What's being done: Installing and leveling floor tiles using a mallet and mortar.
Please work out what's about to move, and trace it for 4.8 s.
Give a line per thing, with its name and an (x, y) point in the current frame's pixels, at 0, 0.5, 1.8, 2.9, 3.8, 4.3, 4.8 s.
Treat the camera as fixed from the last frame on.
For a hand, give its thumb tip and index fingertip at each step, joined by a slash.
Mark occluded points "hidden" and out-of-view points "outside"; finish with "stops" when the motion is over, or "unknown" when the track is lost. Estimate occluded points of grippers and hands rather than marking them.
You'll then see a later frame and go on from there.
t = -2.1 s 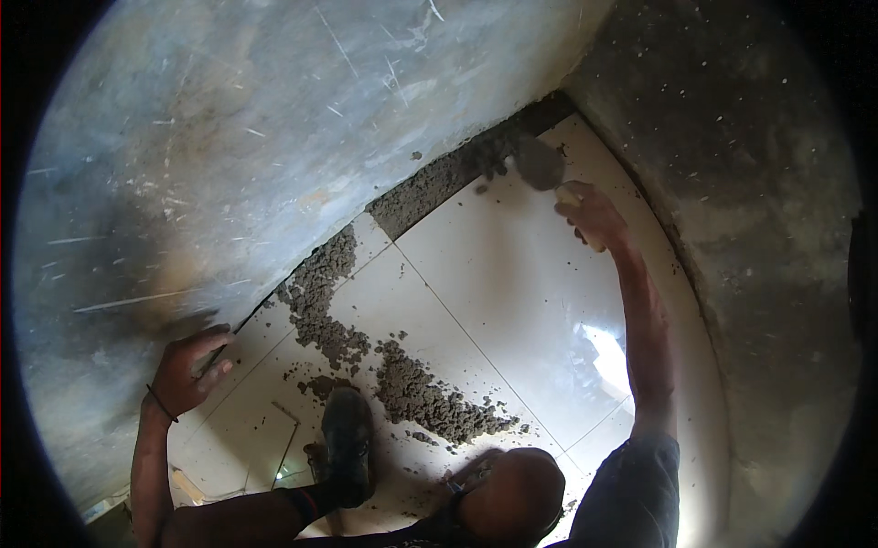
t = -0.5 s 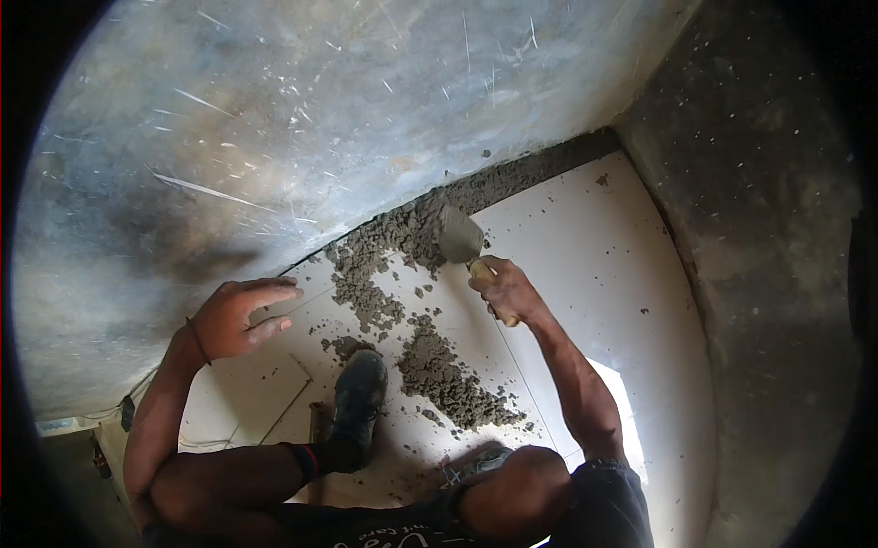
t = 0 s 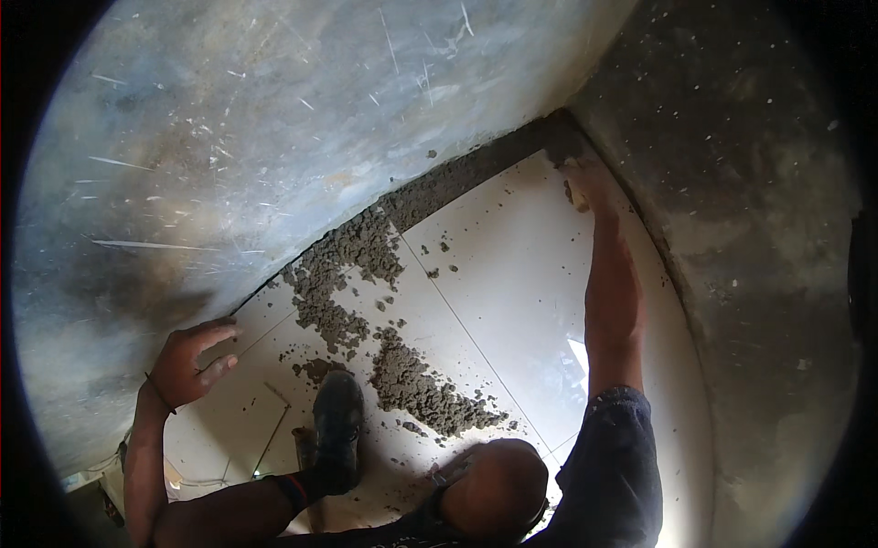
wooden-handled pointed trowel: (564, 151) (500, 193) (402, 253) (386, 253) (438, 237) (449, 228) (409, 257)
left hand: (230, 366)/(232, 334) (237, 370)/(241, 336) (239, 383)/(240, 348) (245, 386)/(247, 352) stops
right hand: (561, 169)/(566, 169) (492, 234)/(495, 227) (417, 294)/(420, 283) (406, 288)/(410, 281) (463, 265)/(466, 259) (478, 255)/(480, 251) (459, 279)/(458, 271)

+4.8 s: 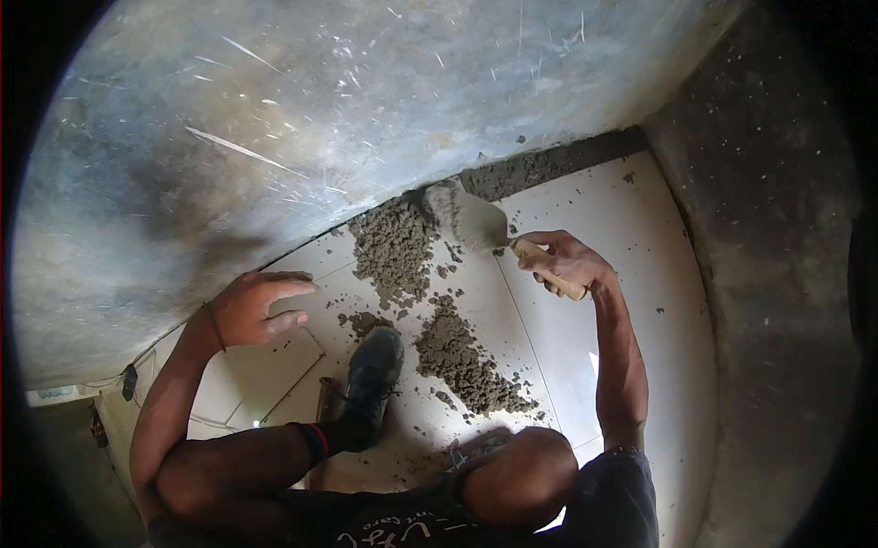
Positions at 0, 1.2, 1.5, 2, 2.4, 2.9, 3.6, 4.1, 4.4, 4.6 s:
wooden-handled pointed trowel: (484, 229) (639, 165) (635, 164) (644, 163) (582, 207) (563, 204) (555, 189) (638, 169) (552, 205) (470, 263)
left hand: (302, 321)/(310, 290) (286, 313)/(291, 286) (284, 312)/(290, 285) (283, 312)/(290, 284) (284, 313)/(290, 286) (287, 316)/(294, 287) (297, 311)/(307, 281) (289, 314)/(297, 282) (295, 312)/(305, 282) (300, 310)/(310, 278)
right hand: (528, 258)/(526, 251) (644, 178)/(647, 188) (644, 190)/(645, 194) (647, 183)/(648, 188) (618, 235)/(616, 232) (585, 227)/(581, 230) (557, 204)/(551, 214) (634, 185)/(633, 190) (561, 227)/(554, 229) (502, 295)/(490, 279)

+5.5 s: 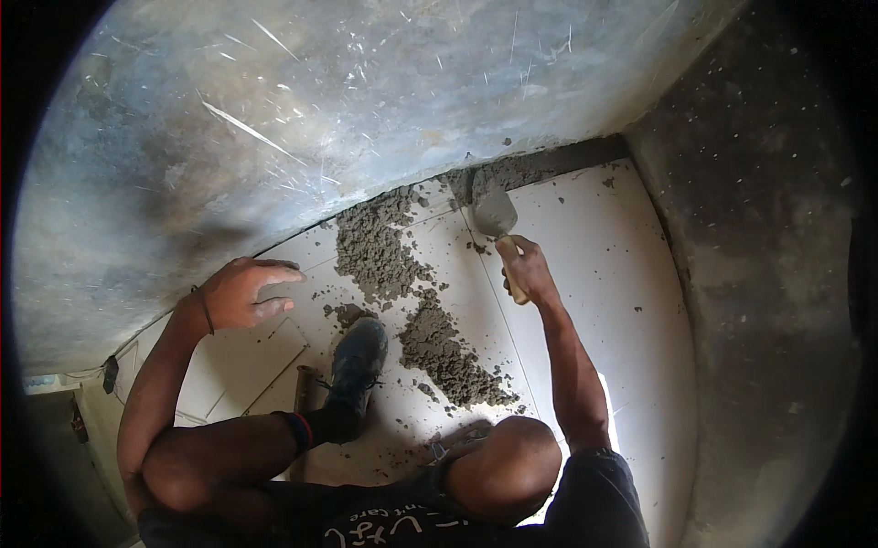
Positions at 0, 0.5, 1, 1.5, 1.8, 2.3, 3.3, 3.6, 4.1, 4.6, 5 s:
wooden-handled pointed trowel: (495, 216) (524, 225) (471, 224) (412, 269) (585, 354) (601, 393) (607, 423) (587, 475) (563, 500) stops
left hand: (289, 307)/(298, 277) (281, 309)/(289, 280) (285, 309)/(295, 278) (284, 319)/(294, 288) (400, 394)/(431, 372) (530, 418)/(545, 399) (345, 232)/(336, 230) (502, 243)/(512, 222) (589, 381)/(604, 361) (605, 363)/(624, 346) (651, 328)/(664, 313)
right hand: (494, 250)/(496, 244) (530, 269)/(532, 265) (464, 266)/(466, 265) (443, 323)/(447, 313) (566, 394)/(569, 389) (579, 425)/(575, 422) (573, 452)/(575, 445) (554, 477)/(551, 478) (554, 515)/(569, 526) (641, 354)/(664, 354) (668, 336)/(688, 338)

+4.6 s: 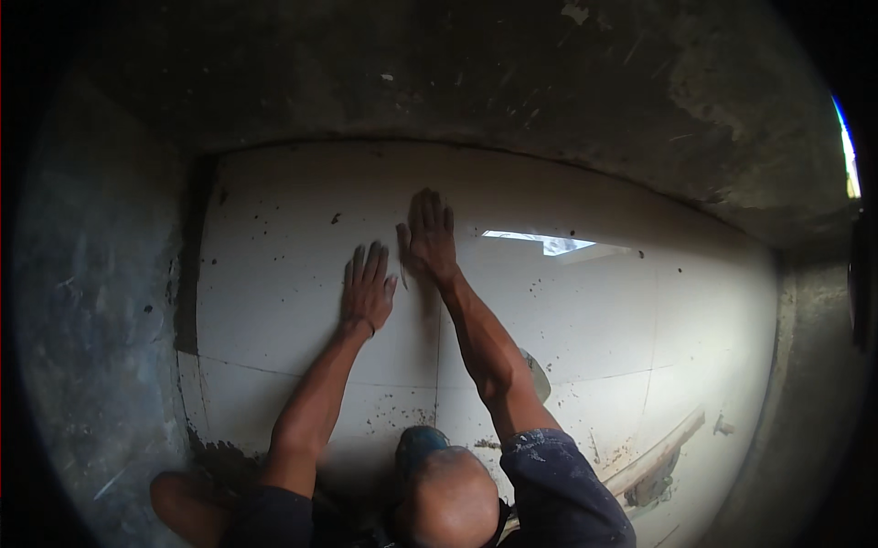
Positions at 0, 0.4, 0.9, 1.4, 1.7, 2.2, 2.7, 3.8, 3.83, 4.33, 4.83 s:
dark grey rag: (654, 482) (654, 482) (654, 482) (654, 482) (654, 482) (654, 482) (654, 482) (654, 482) (654, 482) (654, 482) (656, 510)
left hand: (391, 276)/(382, 245) (381, 200)/(375, 176) (375, 211)/(366, 187) (392, 195)/(378, 172) (432, 199)/(439, 176) (446, 242)/(459, 218) (249, 216)/(240, 200) (250, 260)/(240, 242) (253, 266)/(243, 248) (245, 273)/(232, 254) (268, 259)/(260, 240)
right hand: (400, 228)/(419, 195) (395, 185)/(416, 154) (405, 202)/(422, 175) (501, 236)/(531, 225) (500, 235)/(532, 223) (501, 234)/(533, 220) (510, 232)/(538, 215) (491, 237)/(512, 223) (490, 241)/(513, 226) (658, 439)/(667, 444) (703, 547)/outside

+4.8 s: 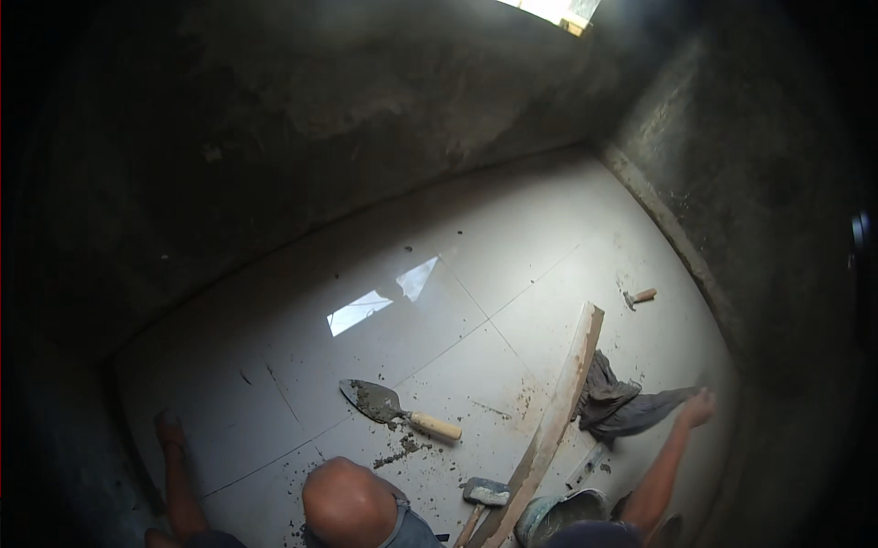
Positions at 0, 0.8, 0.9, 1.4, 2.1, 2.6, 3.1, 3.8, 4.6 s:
dark grey rag: (620, 406) (551, 208) (447, 277) (326, 343) (269, 475) (380, 399) (451, 409) (415, 390) (368, 391)
left hand: (176, 418)/(165, 408) (464, 275)/(479, 260) (357, 246)/(375, 223) (290, 361)/(267, 324) (186, 410)/(174, 394) unknown

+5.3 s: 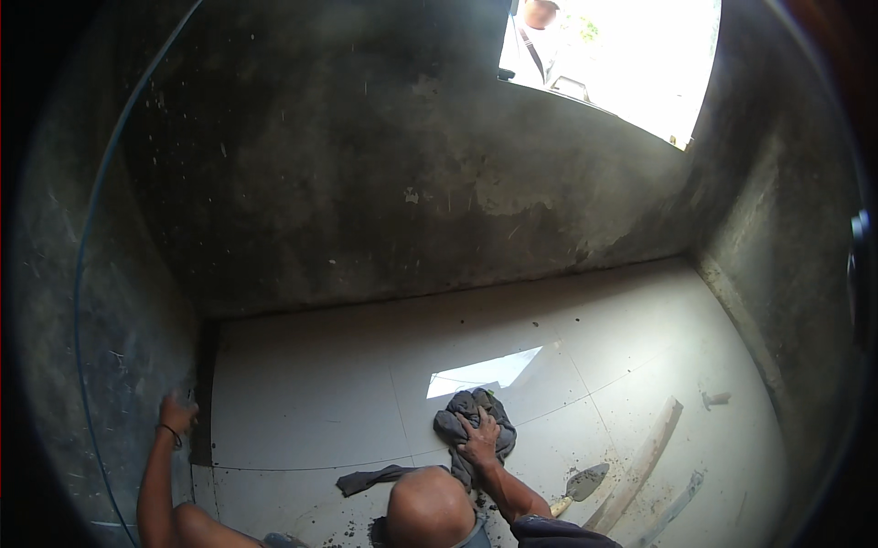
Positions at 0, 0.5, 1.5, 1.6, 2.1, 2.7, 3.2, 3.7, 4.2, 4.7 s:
dark grey rag: (475, 429) (554, 414) (576, 361) stops
left hand: (189, 400)/(173, 382) (118, 251)/(97, 245) (549, 93)/(540, 87) (547, 96)/(536, 90) (547, 118)/(535, 112) (565, 138)/(546, 141) (561, 144)/(546, 140) (546, 133)/(529, 122) (542, 112)/(531, 101) (539, 111)/(529, 102)
right hand: (460, 445)/(458, 416) (540, 409)/(546, 393) (576, 57)/(570, 46) (564, 57)/(558, 47) (445, 40)/(428, 18) (438, 30)/(422, 7) (431, 52)/(413, 45) (450, 60)/(435, 53) (582, 128)/(576, 124) (636, 376)/(629, 388)

